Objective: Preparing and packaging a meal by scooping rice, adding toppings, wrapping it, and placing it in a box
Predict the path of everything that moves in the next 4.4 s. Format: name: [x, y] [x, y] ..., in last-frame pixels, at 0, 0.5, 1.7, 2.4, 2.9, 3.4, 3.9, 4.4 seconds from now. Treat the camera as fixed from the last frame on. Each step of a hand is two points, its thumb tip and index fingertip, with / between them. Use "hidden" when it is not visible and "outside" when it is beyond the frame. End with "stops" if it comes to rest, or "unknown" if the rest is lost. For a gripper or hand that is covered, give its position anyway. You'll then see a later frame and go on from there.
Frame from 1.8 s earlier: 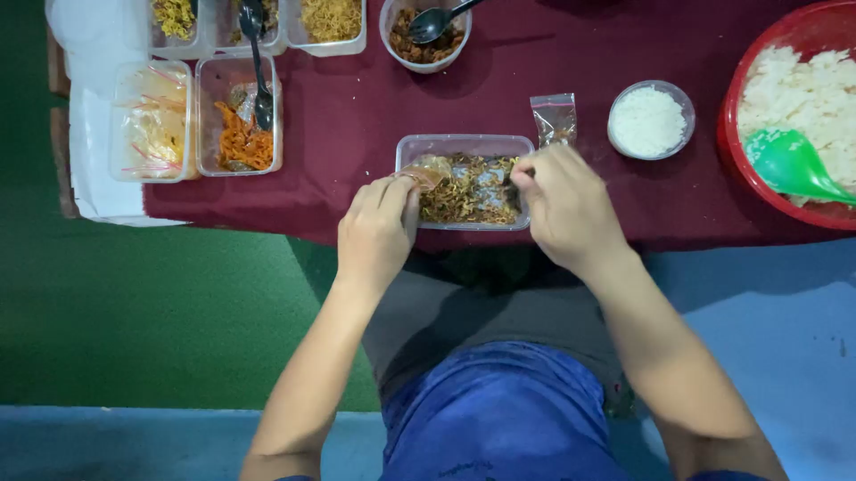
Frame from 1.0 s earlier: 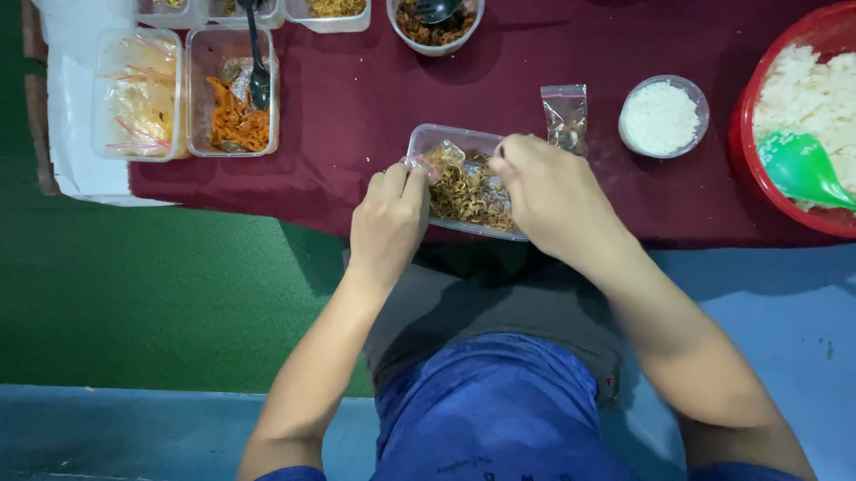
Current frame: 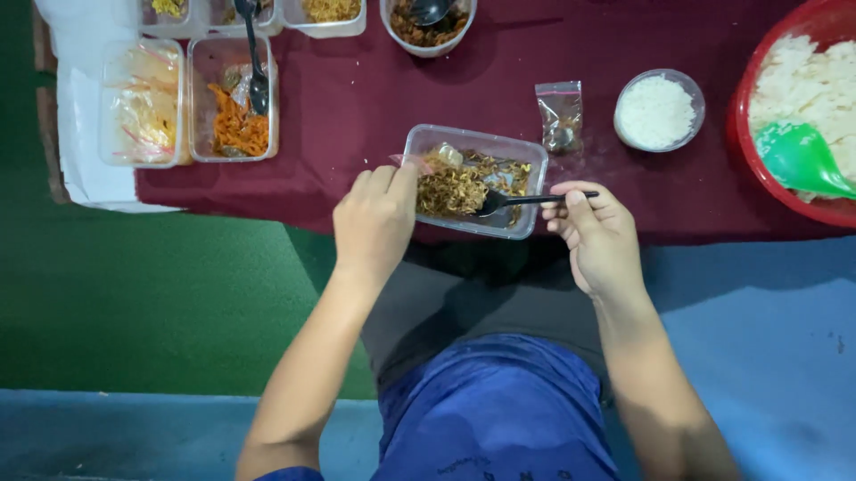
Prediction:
black plastic spork: [527, 199] [557, 177] [493, 140] [470, 164] [477, 161] [470, 138] [494, 143] [529, 160]
small zip bag of golden-brown topping: [433, 160] [428, 166] [443, 165] [443, 171] [439, 173] [448, 171] [441, 172] [419, 163]
left hand: [408, 170]/[407, 179] [433, 179]/[427, 173] [455, 185]/[442, 169] [465, 182]/[446, 186] [445, 178]/[440, 175] [444, 175]/[443, 183] [435, 177]/[439, 164] [398, 161]/[400, 160]
right hand: [571, 193]/[556, 188] [606, 177]/[589, 172] [518, 130]/[501, 132] [478, 162]/[461, 159] [489, 163]/[476, 162] [490, 145]/[475, 139] [532, 139]/[514, 136] [559, 130]/[545, 139]

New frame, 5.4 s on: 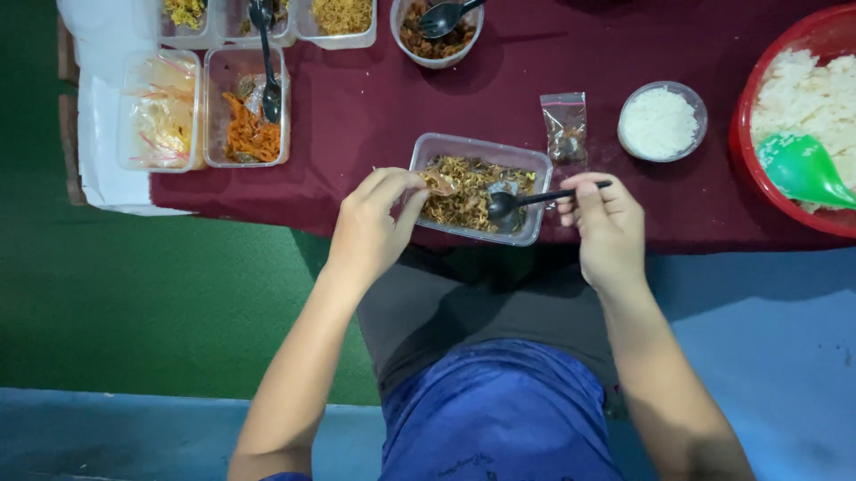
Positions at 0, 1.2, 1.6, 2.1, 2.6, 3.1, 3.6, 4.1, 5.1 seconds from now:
black plastic spork: [540, 196] [531, 188] [503, 181] [507, 179] [502, 180] [489, 163] [572, 138] [527, 195] [527, 195]
small zip bag of golden-brown topping: [436, 182] [448, 173] [457, 179] [455, 178] [456, 174] [459, 182] [447, 166] [438, 168] [489, 296]
left hand: [423, 192]/[426, 186] [443, 174]/[444, 173] [455, 182]/[461, 172] [445, 180]/[453, 169] [452, 180]/[457, 172] [448, 175]/[456, 175] [434, 156]/[425, 161] [434, 175]/[434, 175] [478, 301]/[476, 291]
right hand: [585, 183]/[566, 184] [560, 216]/[548, 204] [501, 191]/[497, 179] [501, 188]/[493, 182] [496, 186]/[484, 176] [497, 162]/[483, 154] [639, 125]/[605, 131] [567, 203]/[595, 174] [486, 298]/[489, 293]

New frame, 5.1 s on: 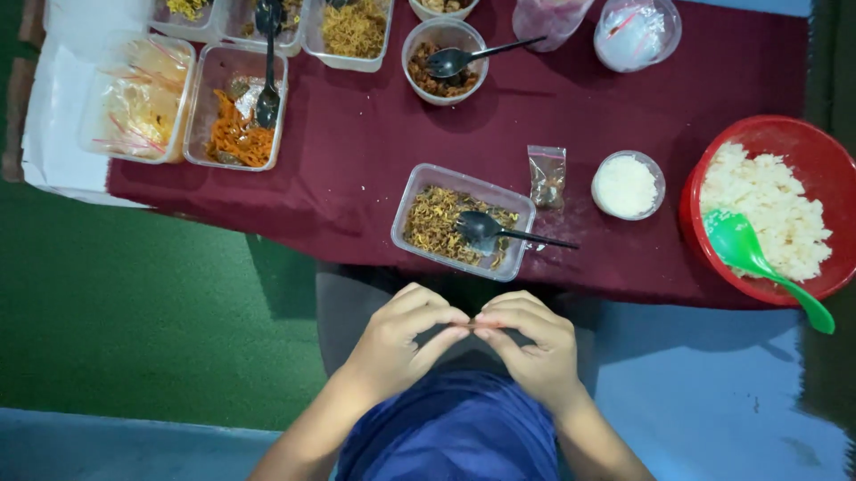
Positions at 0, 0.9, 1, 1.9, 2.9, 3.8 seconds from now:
clear rectangular tub of brown fried topping: [463, 222] [462, 221] [465, 222] [395, 181] [319, 145] [319, 145]
black plastic spork: [511, 232] [511, 232] [511, 232] [429, 174] [301, 98] [301, 98]
small zip bag of golden-brown topping: [471, 326] [583, 227] [593, 197] [516, 179] [516, 179] [491, 198]
small zip bag of dark topping: [547, 178] [547, 178] [547, 178] [547, 178] [547, 178] [521, 197]
left hand: [467, 331]/[466, 320] [417, 215]/[399, 188] [408, 209]/[407, 192] [326, 196]/[327, 183] [361, 233]/[339, 229] [452, 241]/[436, 214]
right hand: [475, 328]/[477, 323] [613, 224]/[616, 221] [625, 194]/[625, 187] [587, 242]/[592, 224] [525, 194]/[587, 176] [507, 214]/[547, 178]

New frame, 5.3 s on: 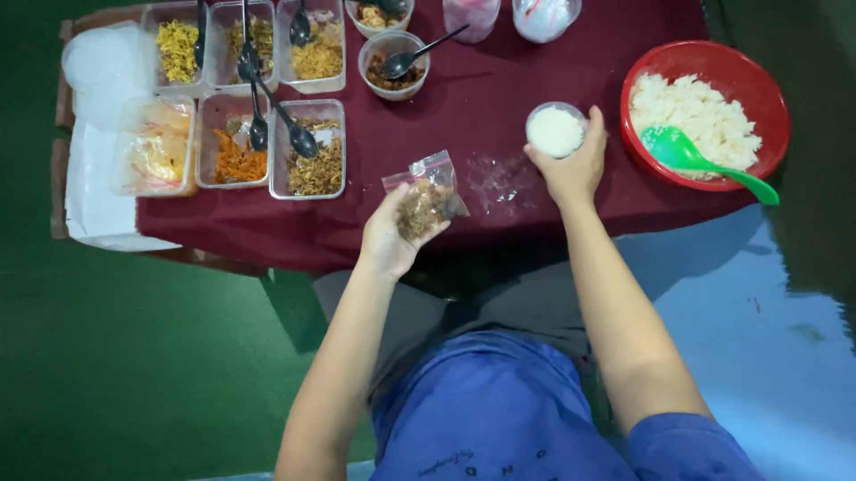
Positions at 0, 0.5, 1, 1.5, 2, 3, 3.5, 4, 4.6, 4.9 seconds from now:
small zip bag of golden-brown topping: [411, 208] [414, 161] [410, 165] [421, 170] [453, 137] outside outside stops
small zip bag of dark topping: [440, 190] [443, 142] [435, 149] [448, 162] [481, 134] outside outside stops
small round plastic cup of rice: [556, 131] [540, 145] [535, 146] [541, 146] [564, 136] outside outside outside outside outside
left hand: [402, 185]/[425, 184] [423, 147]/[428, 136] [419, 156]/[420, 144] [427, 157]/[434, 150] [467, 114]/[470, 115] outside outside outside outside outside
right hand: [528, 152]/[597, 107] [519, 175]/[570, 110] [516, 179]/[560, 110] [521, 171]/[566, 116] [547, 158]/[596, 114] outside outside outside outside outside

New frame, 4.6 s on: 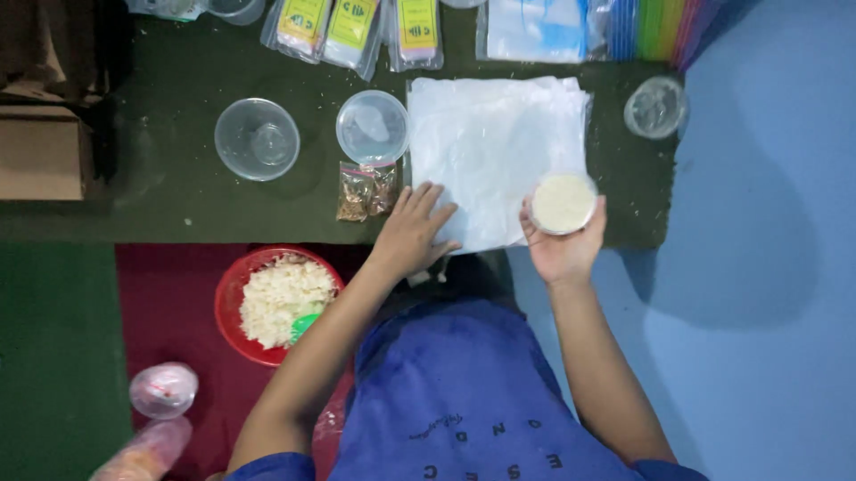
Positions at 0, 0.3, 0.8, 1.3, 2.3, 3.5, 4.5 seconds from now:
small round plastic cup of rice: [563, 204] [533, 159] [498, 161] stops
empty clear round plastic bowl: [257, 139] [257, 139] [257, 139] [257, 139] [257, 139] [243, 142] [413, 53]
round translucent plastic lid: [372, 127] [372, 127] [372, 127] [379, 139] [264, 136] [235, 137] [420, 46]
left hand: [458, 245]/[456, 206] [448, 233]/[454, 198] [371, 195]/[376, 173] [391, 158]/[351, 103] [235, 144]/[202, 133] [279, 174]/[253, 159] [437, 98]/[416, 8]
right hand: [602, 201]/[562, 182] [508, 181]/[551, 131] [481, 195]/[514, 142] [512, 209]/[542, 170] [490, 211]/[507, 176] [495, 197]/[514, 160] [577, 203]/[603, 172]

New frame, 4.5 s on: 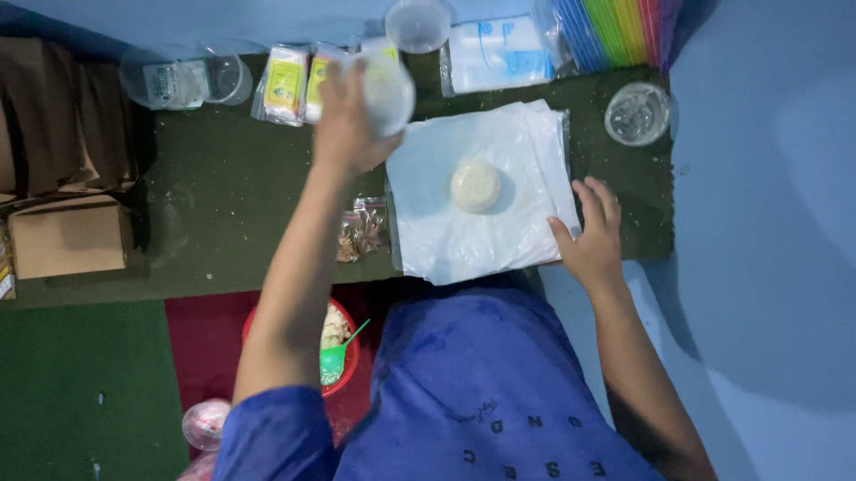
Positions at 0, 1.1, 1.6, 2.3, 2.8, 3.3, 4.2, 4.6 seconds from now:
small zip bag of dark topping: [372, 224] [372, 224] [372, 224] [372, 224] [372, 224] [372, 224] [363, 235] [359, 239]
empty clear round plastic bowl: [376, 99] [423, 70] stops
round translucent plastic lid: [377, 94] [423, 68] stops
left hand: [400, 137]/[364, 62] [367, 238]/[326, 218] [357, 225]/[337, 208] [6, 211]/[35, 206] outside/[39, 178] unknown
right hand: [555, 218]/[577, 184] [597, 154]/[641, 132] [508, 210]/[514, 184] [385, 252]/[374, 228] [432, 261]/[426, 239] [431, 255]/[429, 229] [359, 225]/[361, 218] [351, 224]/[356, 222]

